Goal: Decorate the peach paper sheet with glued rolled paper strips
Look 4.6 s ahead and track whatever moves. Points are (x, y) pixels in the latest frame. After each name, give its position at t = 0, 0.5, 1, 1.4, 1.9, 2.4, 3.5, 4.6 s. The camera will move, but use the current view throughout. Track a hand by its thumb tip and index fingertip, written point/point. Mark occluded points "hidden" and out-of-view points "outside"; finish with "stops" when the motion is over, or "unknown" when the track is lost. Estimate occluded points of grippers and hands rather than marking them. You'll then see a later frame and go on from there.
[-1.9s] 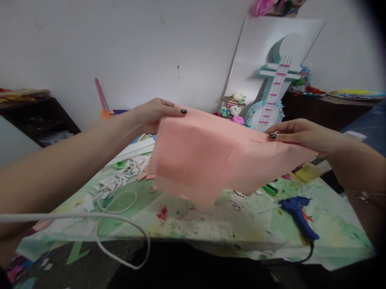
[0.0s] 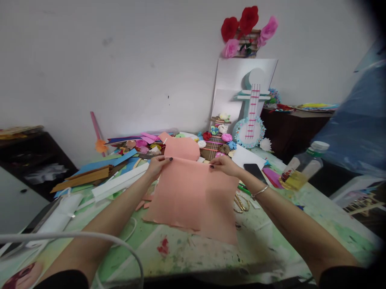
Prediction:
peach paper sheet: (194, 197) (193, 195) (198, 186) (197, 171) (185, 161) (188, 155) (197, 217) (192, 218)
left hand: (171, 156)/(172, 158) (186, 150)/(180, 155) (176, 177)/(172, 172) (171, 151)/(168, 151) (172, 139)/(164, 137) (156, 126)/(151, 121) (178, 171)/(176, 166) (174, 168)/(173, 170)
right hand: (209, 168)/(207, 166) (203, 168)/(196, 153) (204, 151)/(205, 151) (216, 138)/(214, 142) (215, 135)/(208, 126) (226, 120)/(219, 115) (213, 161)/(210, 161) unknown

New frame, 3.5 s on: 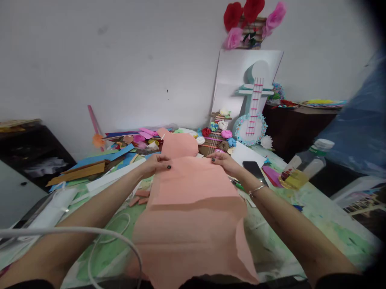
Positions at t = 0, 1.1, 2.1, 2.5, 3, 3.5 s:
left hand: (173, 167)/(172, 162) (171, 163)/(170, 166) (162, 211)/(177, 213) (173, 179)/(172, 176) (178, 170)/(176, 168) (173, 192)/(180, 194)

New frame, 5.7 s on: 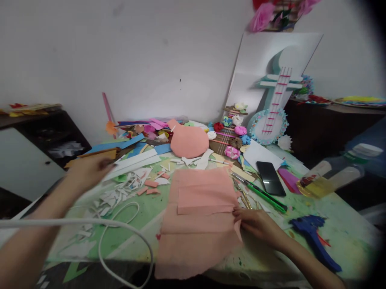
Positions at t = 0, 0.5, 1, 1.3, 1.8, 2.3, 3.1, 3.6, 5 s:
peach paper sheet: (199, 217) (202, 217) (200, 208) (202, 201) (204, 195) (203, 187) (202, 187) (205, 187) (207, 185)
left hand: (123, 164)/(121, 164) (187, 174)/(186, 170) (186, 177)/(190, 178) (158, 216)/(180, 202) (175, 204)/(183, 201) (174, 184)/(169, 191) (172, 191)/(174, 191) (185, 200)/(188, 198) (196, 212)/(196, 194)
right hand: (240, 223)/(235, 228) (241, 225)/(235, 230) (239, 212)/(238, 222) (238, 201)/(235, 207) (231, 189)/(234, 199) (228, 186)/(231, 186) (231, 183)/(232, 189) (231, 181)/(233, 185) (227, 179)/(224, 179)

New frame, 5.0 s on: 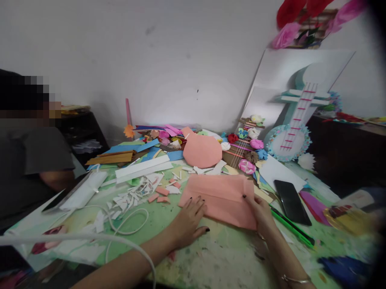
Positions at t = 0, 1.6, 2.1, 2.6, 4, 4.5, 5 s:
peach paper sheet: (220, 200) (218, 203) (223, 196) (218, 188) (211, 191) (207, 194) (207, 196)
right hand: (243, 197)/(239, 195) (240, 199)/(237, 203) (247, 196)/(240, 197) (242, 187)/(240, 190) (232, 193)/(230, 198) (227, 197)/(226, 202) (222, 201)/(221, 202)

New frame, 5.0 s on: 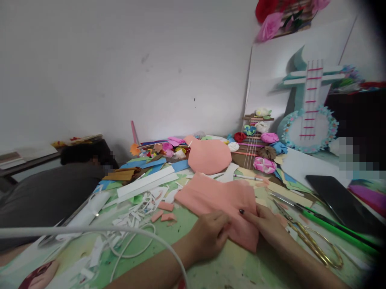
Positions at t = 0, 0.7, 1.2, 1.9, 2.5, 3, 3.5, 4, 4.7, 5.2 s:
peach paper sheet: (220, 206) (219, 207) (218, 209) (218, 210) (217, 210) (220, 210) (225, 210) (227, 211) hidden hidden
left hand: (222, 230)/(231, 229) (231, 233)/(238, 232) (225, 233)/(235, 229) (225, 238)/(235, 230) (224, 239)/(234, 232) (235, 237)/(234, 216) (230, 225)/(236, 216) (230, 223)/(234, 219) (227, 227)/(235, 207) (227, 232)/(228, 213)
right hand: (240, 210)/(239, 211) (240, 208)/(241, 214) (238, 210)/(243, 220) (238, 212)/(242, 220) (238, 213)/(241, 219) (239, 210)/(241, 217) (244, 200)/(239, 196) (245, 201)/(239, 209) unknown

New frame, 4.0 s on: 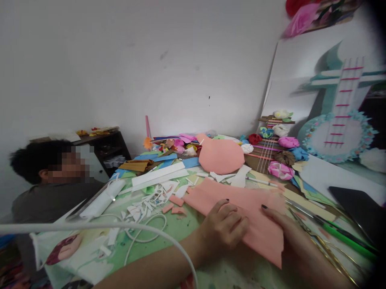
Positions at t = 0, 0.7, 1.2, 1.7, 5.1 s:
peach paper sheet: (241, 214) hidden hidden (366, 183) (329, 201)
left hand: (243, 226)/(248, 222) (239, 230)/(249, 211) (237, 235)/(239, 216) (238, 234)/(240, 218) unknown

